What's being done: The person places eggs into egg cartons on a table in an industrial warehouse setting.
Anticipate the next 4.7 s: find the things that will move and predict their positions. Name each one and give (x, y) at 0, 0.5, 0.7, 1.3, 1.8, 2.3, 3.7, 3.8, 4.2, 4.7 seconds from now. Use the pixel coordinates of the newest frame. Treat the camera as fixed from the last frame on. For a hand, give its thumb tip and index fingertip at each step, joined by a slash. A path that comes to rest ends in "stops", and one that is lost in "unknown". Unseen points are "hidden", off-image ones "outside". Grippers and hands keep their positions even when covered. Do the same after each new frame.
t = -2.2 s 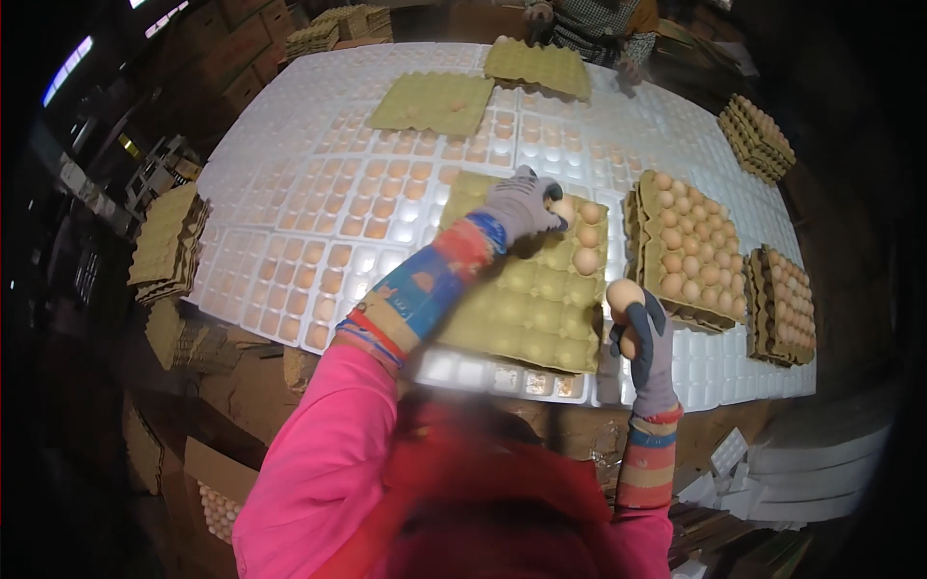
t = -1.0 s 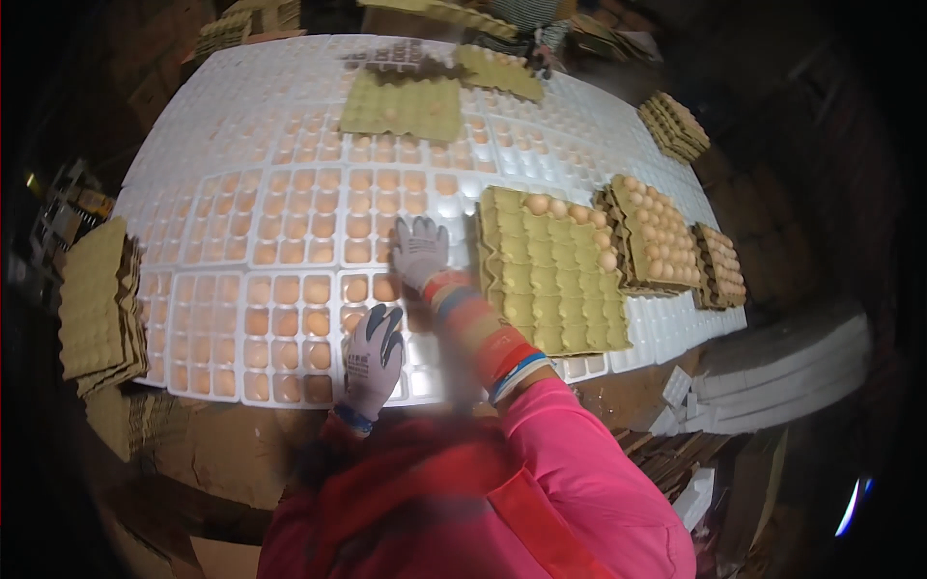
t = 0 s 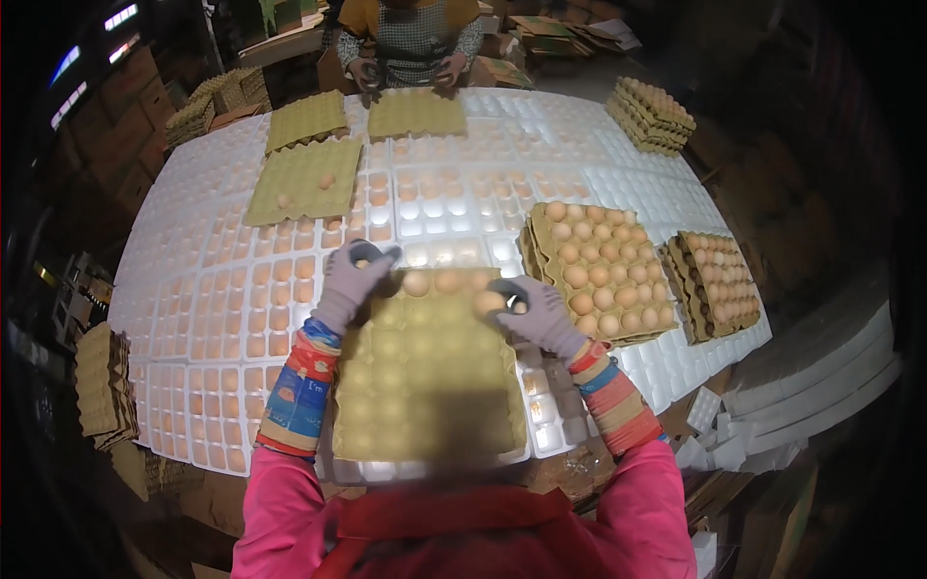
handful of brown eggs: (492, 303) (490, 261) (534, 293) (461, 437) (418, 508) hidden hidden hidden hidden hidden
handful of brown eggs: (368, 266) (449, 279) (459, 268) (393, 386) (351, 464) hidden hidden hidden hidden hidden
handful of brown eggs: hidden hidden hidden hidden hidden hidden (351, 409) (343, 415) (365, 413) (372, 382)
handful of brown eggs: hidden hidden hidden hidden hidden hidden (442, 388) (442, 378) (443, 337) (589, 412)
left hand: (389, 263)/(379, 256) (450, 289)/(444, 250) (459, 284)/(444, 253) (290, 472)/(277, 447) (363, 475)/(354, 447) (386, 481)/(377, 458) (359, 423)/(348, 387) (327, 411)/(342, 390) (372, 422)/(369, 391) (376, 403)/(369, 370)
right hand: (500, 315)/(492, 286) (495, 263)/(500, 246) (554, 276)/(535, 270) (331, 473)/(321, 453) (420, 485)/(417, 460) (440, 491)/(454, 471) (446, 394)/(449, 376) (445, 400)/(436, 376) (444, 368)/(440, 346) (577, 419)/(597, 400)

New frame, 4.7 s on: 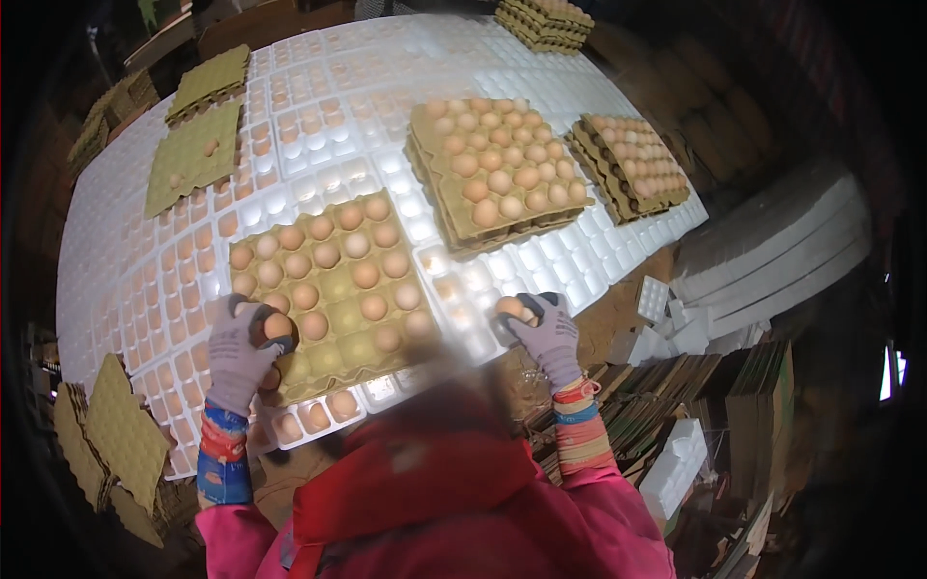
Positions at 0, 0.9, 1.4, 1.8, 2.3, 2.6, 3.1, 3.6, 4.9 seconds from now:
handful of brown eggs: hidden (371, 342) (375, 342) (364, 310) (351, 271) (449, 285) (533, 265) hidden hidden
handful of brown eggs: hidden (396, 330) (404, 328) (395, 297) (386, 259) (533, 258) (584, 270) (555, 275) hidden
left hand: (285, 347)/(269, 313) (458, 277)/(448, 250) (378, 365)/(363, 327) (385, 314)/(370, 303) (359, 293)/(350, 258) (450, 306)/(436, 272) (543, 287)/(537, 264) (513, 310)/(501, 290) (314, 304)/(314, 282)
right hand: (502, 319)/(521, 296) (488, 278)/(486, 251) (409, 343)/(401, 312) (406, 311)/(401, 290) (387, 276)/(389, 246) (529, 269)/(541, 247) (594, 251)/(581, 242) (561, 263)/(565, 248) (365, 243)/(362, 225)

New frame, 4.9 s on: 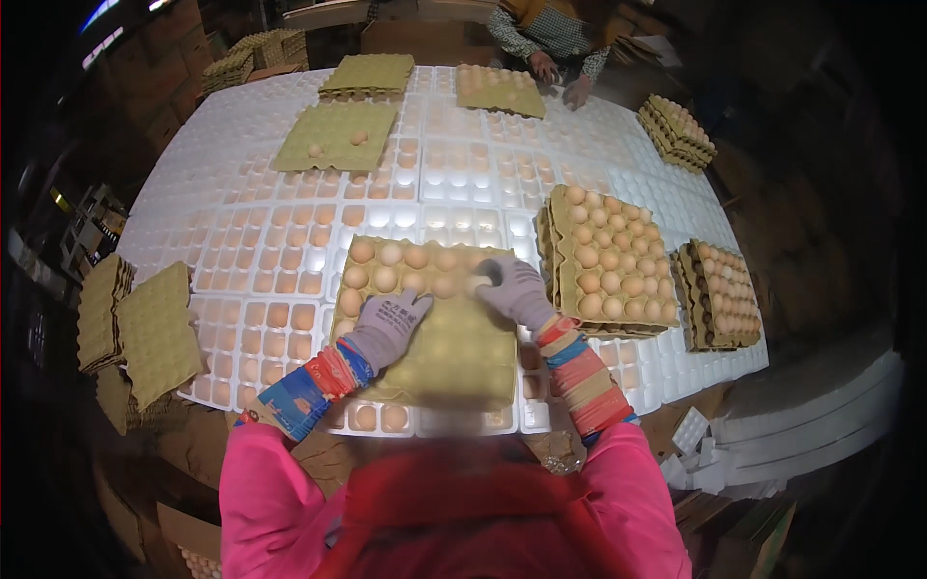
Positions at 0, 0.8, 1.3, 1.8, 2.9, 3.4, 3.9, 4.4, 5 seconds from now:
handful of brown eggs: (479, 284) (608, 407) hidden hidden hidden hidden hidden hidden hidden
handful of brown eggs: (416, 287) (540, 398) (619, 391) hidden hidden hidden hidden hidden hidden
handful of brown eggs: hidden hidden hidden hidden (349, 278) (353, 265) (410, 253) (622, 364) hidden
handful of brown eggs: hidden hidden hidden hidden (518, 254) (464, 259) (554, 345) hidden hidden
left hand: (414, 322)/(423, 304) (514, 428)/(530, 402) (622, 405)/(629, 375) (681, 358)/(688, 340) (357, 287)/(359, 271) (359, 257)/(364, 240) (396, 266)/(406, 240) (612, 372)/(622, 340) (669, 345)/(677, 327)
right hand: (482, 289)/(483, 272) (603, 416)/(620, 399) (636, 401)/(648, 387) (645, 402)/(661, 389) (507, 239)/(498, 241) (450, 268)/(448, 240) (544, 354)/(562, 330) (660, 390)/(670, 381) (674, 374)/(689, 361)

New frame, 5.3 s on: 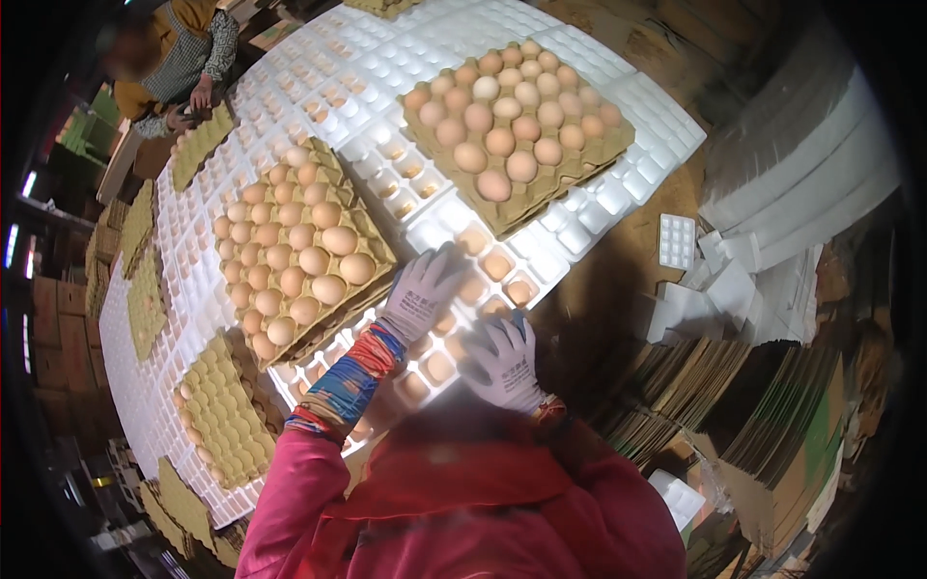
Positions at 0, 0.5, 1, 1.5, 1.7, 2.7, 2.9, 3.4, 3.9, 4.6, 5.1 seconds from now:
green cardboard egg tray: (225, 410) (225, 410) (225, 410) (225, 410) (225, 410) (225, 410) (225, 410) (225, 410) (229, 403) (178, 497) (162, 502)
green cardboard egg tray: hidden hidden hidden hidden hidden hidden hidden hidden hidden (237, 408) (257, 402)
handful of brown eggs: hidden hidden (186, 389) (186, 355) (192, 386) (175, 359) (186, 355) (190, 350) hidden hidden hidden
handful of brown eggs: hidden hidden (217, 467) (216, 476) (207, 479) (196, 435) (188, 399) hidden hidden hidden hidden
left hand: (440, 287)/(461, 263) (375, 405)/(360, 380) (220, 460)/(206, 460) (208, 481)/(201, 462) (201, 469)/(203, 461) (197, 429)/(192, 421) (193, 403)/(185, 395) (190, 399)/(183, 388) (215, 460)/(214, 448) (213, 533)/(216, 542) (231, 427)/(228, 416)
right hand: (469, 361)/(470, 332) (464, 342)/(475, 328) (302, 412)/(293, 400) (178, 358)/(182, 354) (191, 386)/(187, 373) (175, 370)/(172, 350) (184, 364)/(185, 352) (187, 338)/(180, 328) (308, 358)/(323, 341) (238, 397)/(226, 370) (279, 374)/(301, 357)

